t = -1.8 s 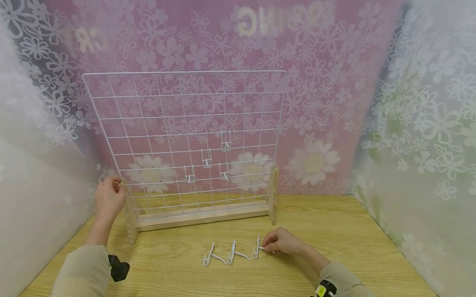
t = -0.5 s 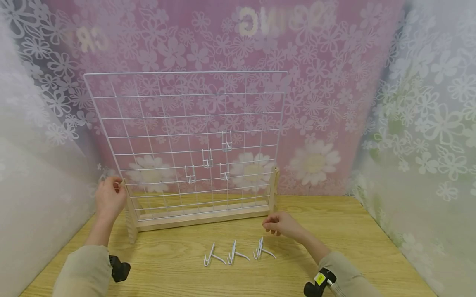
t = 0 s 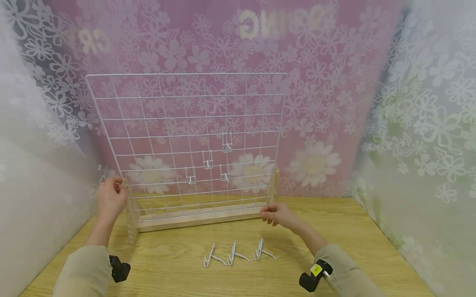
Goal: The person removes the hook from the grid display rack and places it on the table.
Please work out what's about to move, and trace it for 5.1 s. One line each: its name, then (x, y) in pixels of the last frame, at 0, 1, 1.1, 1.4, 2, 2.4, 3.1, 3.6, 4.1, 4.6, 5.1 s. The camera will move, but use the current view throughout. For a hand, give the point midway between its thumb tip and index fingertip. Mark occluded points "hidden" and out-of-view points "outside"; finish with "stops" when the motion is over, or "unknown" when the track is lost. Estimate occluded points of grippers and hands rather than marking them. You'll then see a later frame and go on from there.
right hand: (265, 214) (258, 191) (257, 190) (253, 184) (246, 178) (242, 177) (235, 174) (231, 173) (228, 174) (228, 175) (232, 170)

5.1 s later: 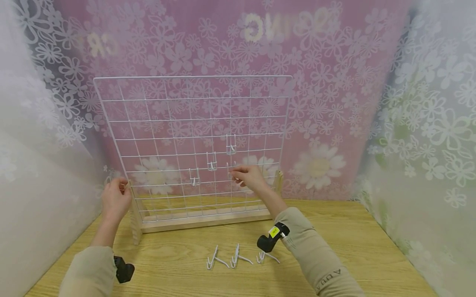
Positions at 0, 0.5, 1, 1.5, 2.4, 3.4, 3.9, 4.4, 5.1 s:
white metal hook: (232, 175) (237, 177) (246, 182) (251, 193) (259, 206) (276, 223) (285, 236) (288, 245) (288, 250)
right hand: (236, 172) (241, 174) (250, 184) (256, 193) (266, 207) (285, 223) (292, 235) (296, 244) (297, 249)

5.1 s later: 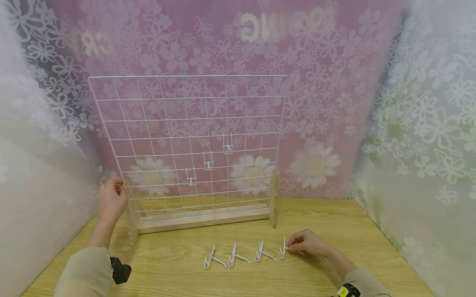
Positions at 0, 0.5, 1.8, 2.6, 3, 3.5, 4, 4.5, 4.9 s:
right hand: (293, 247) (293, 247) (287, 212) (274, 188) (268, 180) (260, 169) (254, 158) (245, 149) (240, 144)

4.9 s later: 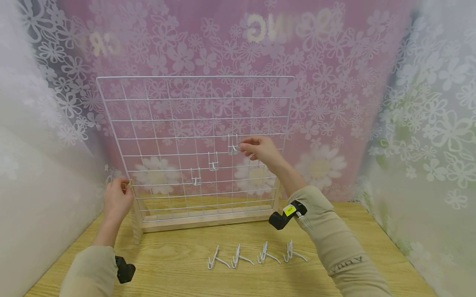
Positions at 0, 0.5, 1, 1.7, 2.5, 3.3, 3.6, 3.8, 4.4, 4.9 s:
white metal hook: (233, 148) (233, 148) (233, 147) (233, 146) (246, 160) (246, 186) (243, 192) (242, 197) (240, 214) (232, 226)
right hand: (245, 145) (239, 144) (237, 146) (239, 144) (252, 160) (252, 187) (250, 194) (249, 200) (246, 215) (242, 230)

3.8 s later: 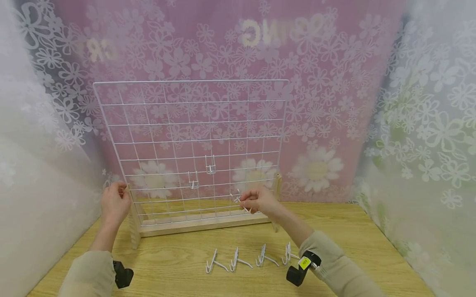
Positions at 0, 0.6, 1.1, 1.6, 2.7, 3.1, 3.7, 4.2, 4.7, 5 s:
white metal hook: (239, 200) (237, 216) (229, 229) (224, 244) (221, 273) (221, 279) (221, 283) (221, 286) stops
right hand: (246, 202) (244, 218) (239, 232) (234, 247) (231, 273) (231, 279) (231, 282) (231, 286) stops

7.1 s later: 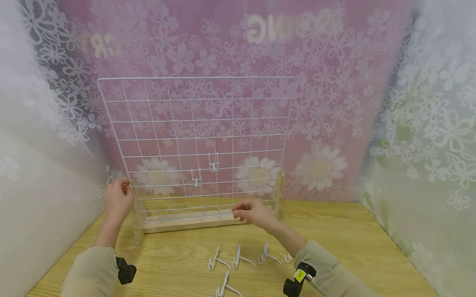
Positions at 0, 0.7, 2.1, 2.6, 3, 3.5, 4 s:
right hand: (237, 211) (234, 195) (228, 168) (223, 164) (220, 163) stops

